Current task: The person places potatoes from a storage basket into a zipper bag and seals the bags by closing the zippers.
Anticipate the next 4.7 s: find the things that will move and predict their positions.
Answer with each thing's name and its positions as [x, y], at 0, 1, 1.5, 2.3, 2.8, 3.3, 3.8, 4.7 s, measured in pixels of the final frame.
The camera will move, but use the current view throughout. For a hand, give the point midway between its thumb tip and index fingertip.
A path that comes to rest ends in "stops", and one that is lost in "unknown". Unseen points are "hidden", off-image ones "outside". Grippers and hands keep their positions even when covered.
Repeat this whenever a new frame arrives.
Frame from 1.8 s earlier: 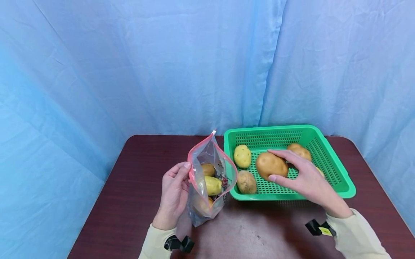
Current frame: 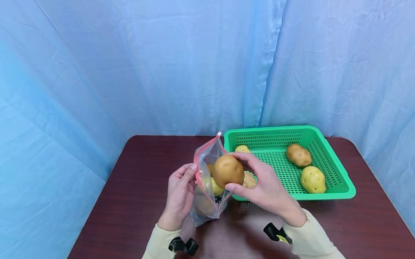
smooth brown potato: [228, 172] [214, 191] stops
left hand: [201, 166] [194, 163] [191, 158] [194, 163] stops
right hand: [231, 171] [238, 163] [236, 164] [251, 164] [247, 169] [247, 172] [246, 175] [244, 180]

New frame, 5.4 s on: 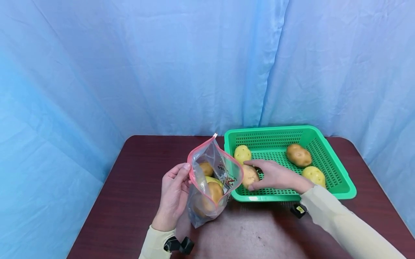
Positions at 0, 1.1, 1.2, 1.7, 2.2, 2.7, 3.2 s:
pale tan potato: [249, 177] [257, 169] [257, 169] [260, 166] [245, 162] [216, 167] [211, 170]
right hand: [249, 175] [259, 166] [260, 166] [263, 163] [249, 160] [219, 168] [212, 167]

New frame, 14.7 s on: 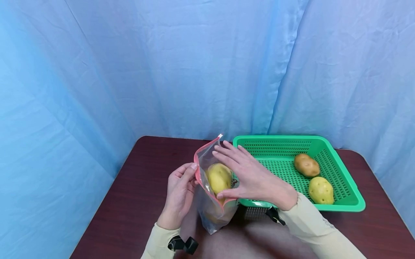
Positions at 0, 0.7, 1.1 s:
small yellow potato: [219, 178] [205, 196] [205, 196]
right hand: [220, 173] [247, 166] [254, 165]

